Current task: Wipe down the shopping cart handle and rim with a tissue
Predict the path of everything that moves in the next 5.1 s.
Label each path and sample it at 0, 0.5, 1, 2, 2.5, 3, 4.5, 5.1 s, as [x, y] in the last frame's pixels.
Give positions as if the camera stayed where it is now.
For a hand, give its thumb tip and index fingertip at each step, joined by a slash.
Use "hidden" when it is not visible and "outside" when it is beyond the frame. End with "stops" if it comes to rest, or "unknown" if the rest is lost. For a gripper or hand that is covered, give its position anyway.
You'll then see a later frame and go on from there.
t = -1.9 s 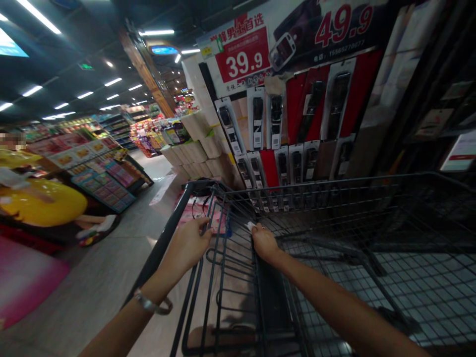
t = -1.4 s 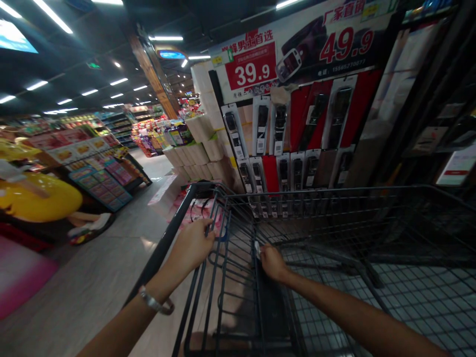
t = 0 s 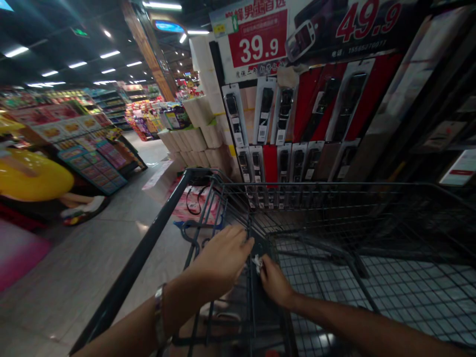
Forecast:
white tissue: [257, 263] [267, 268] [256, 295] [258, 300] [267, 302] [274, 294] [264, 265] [262, 248]
left hand: [241, 257]/[248, 242] [241, 287]/[238, 258] [233, 285]/[237, 259] [236, 286]/[238, 259] [236, 288]/[238, 259] [237, 289]/[240, 260] [237, 286]/[239, 259] [235, 286]/[237, 255]
right hand: [263, 269]/[256, 267] [274, 283]/[269, 280] [267, 305]/[258, 298] [260, 309]/[262, 299] [270, 315]/[267, 301] [275, 305]/[274, 298] [265, 275]/[263, 271] [265, 255]/[261, 260]

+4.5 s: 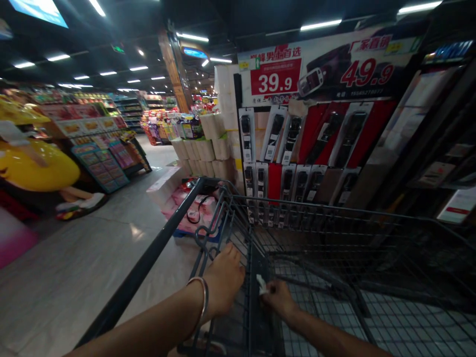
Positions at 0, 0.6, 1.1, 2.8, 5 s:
white tissue: [262, 285] [261, 266] hidden [273, 334] hidden
right hand: [262, 295]/[260, 291] [263, 273]/[258, 278] unknown

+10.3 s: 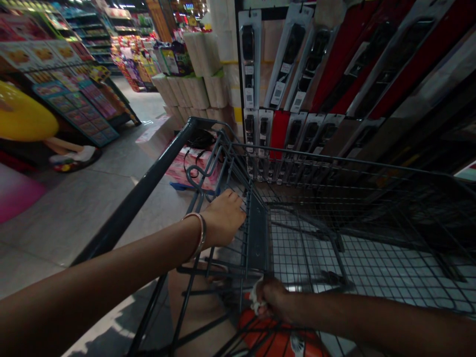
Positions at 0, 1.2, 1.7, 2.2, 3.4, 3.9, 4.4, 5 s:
white tissue: hidden hidden [263, 293] [258, 295] [257, 269] [285, 222] [270, 209] [258, 199]
left hand: [235, 237]/[240, 217] [234, 233]/[240, 216] [234, 233]/[239, 217] [234, 233]/[240, 216] [245, 235]/[251, 209] [256, 231]/[259, 213] [254, 185]/[253, 187] [254, 194]/[250, 182]

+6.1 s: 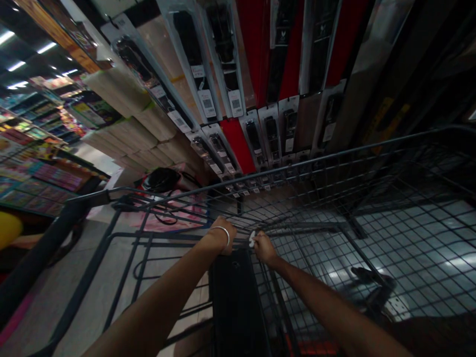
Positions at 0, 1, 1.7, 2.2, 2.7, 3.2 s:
white tissue: [253, 239] [258, 241] [255, 238] [261, 260] [257, 260] [264, 253]
dark plastic cart child-seat flap: [238, 302] [237, 311] [232, 310] [234, 316] [233, 315] [237, 321]
left hand: [230, 252]/[232, 243] [249, 258]/[243, 249] [246, 253]/[242, 243] [246, 252]/[243, 245] [240, 250]/[240, 249] [249, 252]/[246, 251]
right hand: [258, 244]/[250, 247] [261, 246]/[255, 247] [260, 244]/[252, 242] [265, 261]/[260, 261] [265, 269]/[257, 272] [269, 255]/[265, 255]

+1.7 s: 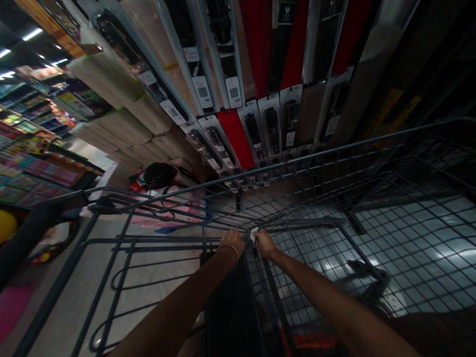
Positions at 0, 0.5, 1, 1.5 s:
white tissue: [254, 234] [260, 257] [256, 257] [263, 250]
dark plastic cart child-seat flap: [231, 307] [232, 313] [231, 314] [235, 319]
right hand: [259, 240]/[251, 238] [264, 257]/[259, 258] [263, 266]/[256, 269] [268, 252]/[264, 251]

